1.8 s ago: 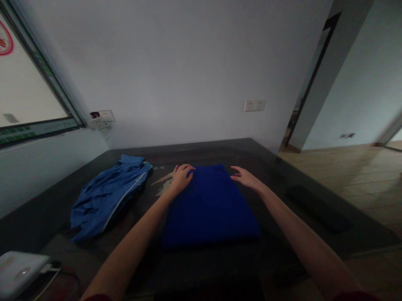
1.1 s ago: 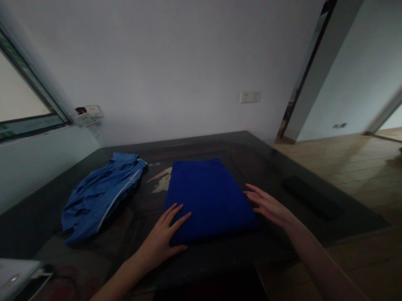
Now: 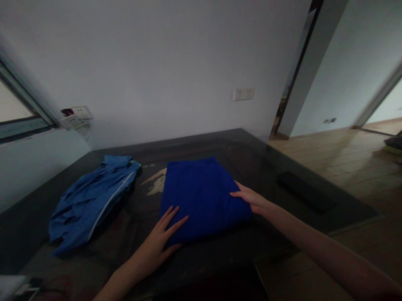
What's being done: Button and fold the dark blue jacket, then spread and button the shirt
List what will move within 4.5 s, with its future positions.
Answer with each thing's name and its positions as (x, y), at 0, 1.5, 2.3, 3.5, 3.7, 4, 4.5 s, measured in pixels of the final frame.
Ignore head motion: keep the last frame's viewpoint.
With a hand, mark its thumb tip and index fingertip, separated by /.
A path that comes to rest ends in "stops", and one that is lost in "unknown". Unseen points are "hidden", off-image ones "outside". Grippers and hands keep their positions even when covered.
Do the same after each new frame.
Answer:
folded dark blue jacket: (202, 197) (249, 158) (256, 157) (258, 155) (258, 155) (255, 157) (254, 157)
left hand: (176, 241)/(186, 217) (243, 178)/(247, 166) (249, 181)/(255, 169) (255, 187)/(251, 172) (255, 187)/(252, 173) (255, 188)/(253, 173) (254, 189)/(254, 180)

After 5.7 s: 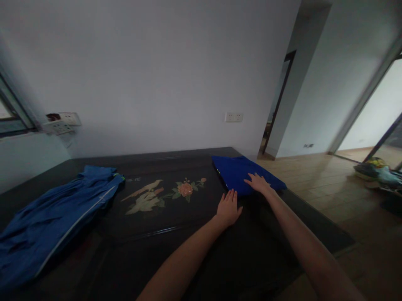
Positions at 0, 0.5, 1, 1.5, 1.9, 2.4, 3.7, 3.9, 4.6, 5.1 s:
light blue shirt with neon trim: (63, 213) (63, 213) (63, 213) (74, 208) (73, 204) (105, 212) (186, 228) (189, 225) (189, 219) (179, 228)
left hand: (242, 206)/(236, 192) (243, 207)/(237, 192) (130, 195)/(134, 185) (52, 220)/(38, 217) (43, 225)/(17, 224) (89, 215)/(89, 208) (152, 212)/(149, 201) (138, 205)/(141, 201) (115, 197)/(121, 189) (152, 199)/(157, 197)

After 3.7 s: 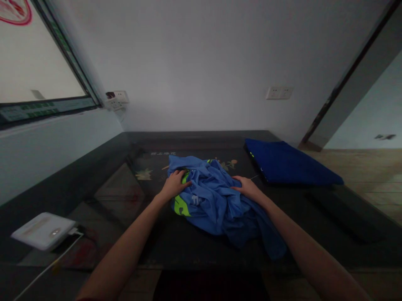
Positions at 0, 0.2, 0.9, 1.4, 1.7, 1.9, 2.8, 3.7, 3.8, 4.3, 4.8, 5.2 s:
light blue shirt with neon trim: (217, 201) (220, 199) (222, 193) (215, 198) (215, 201) (214, 198) (182, 198) (217, 203) (216, 203) (213, 207) (210, 211) (211, 212)
left hand: (189, 181)/(187, 173) (179, 174)/(181, 171) (162, 164)/(166, 158) (193, 170)/(195, 169) (196, 188)/(194, 173) (190, 179)/(193, 169) (124, 118)/(136, 113) (195, 157)/(196, 133) (185, 146)/(187, 138) unknown
right hand: (232, 186)/(231, 178) (244, 175)/(242, 174) (265, 159)/(262, 157) (197, 238)/(183, 237) (197, 248)/(182, 250) (204, 242)/(186, 240) (177, 174)/(176, 167) (219, 139)/(220, 142) (217, 143)/(217, 145) (211, 149)/(212, 150) (231, 180)/(225, 171) (245, 175)/(236, 161)

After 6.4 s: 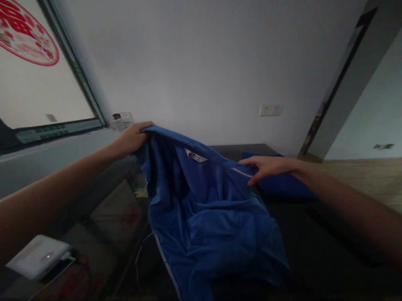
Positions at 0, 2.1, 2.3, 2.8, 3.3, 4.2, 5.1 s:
light blue shirt with neon trim: (210, 219) (200, 155) (198, 191) (204, 214) (202, 225) (204, 233) (205, 232)
left hand: (150, 136)/(158, 137) (109, 25)/(102, 12) (145, 104)/(147, 104) (175, 165)/(171, 155) (189, 185)/(191, 178) (193, 185)/(193, 177) (158, 176)/(161, 174)

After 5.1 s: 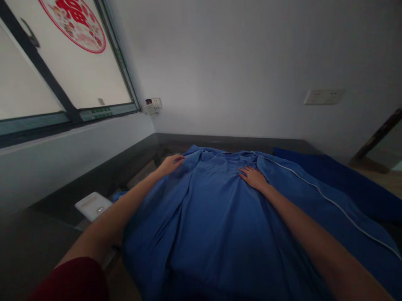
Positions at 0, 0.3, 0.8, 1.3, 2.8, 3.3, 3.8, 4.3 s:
light blue shirt with neon trim: (223, 222) (224, 219) (226, 215) (234, 224) (244, 229) (241, 228) (236, 228) (234, 200)
left hand: (182, 161)/(185, 159) (140, 182)/(135, 186) (135, 178)/(135, 177) (195, 206)/(204, 196) (205, 194)/(206, 189) (197, 168)/(194, 168) (199, 169)/(196, 166) (187, 148)/(184, 149)
right hand: (240, 175)/(240, 169) (221, 172)/(219, 169) (156, 208)/(155, 196) (197, 157)/(198, 158) (236, 173)/(237, 166) (242, 175)/(242, 170) (249, 179)/(251, 175) (251, 155)/(251, 151)

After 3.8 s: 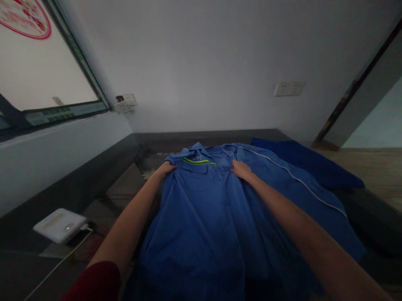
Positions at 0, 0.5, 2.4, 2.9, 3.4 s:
light blue shirt with neon trim: (223, 217) (219, 192) (223, 201) stops
left hand: (182, 166)/(180, 164) (168, 147)/(165, 147) (132, 229)/(144, 213) (211, 184)/(216, 181) (220, 182)/(226, 180)
right hand: (231, 170)/(233, 166) (232, 147)/(232, 143) (207, 261)/(199, 242) (232, 243)/(220, 238) (347, 222)/(355, 228)

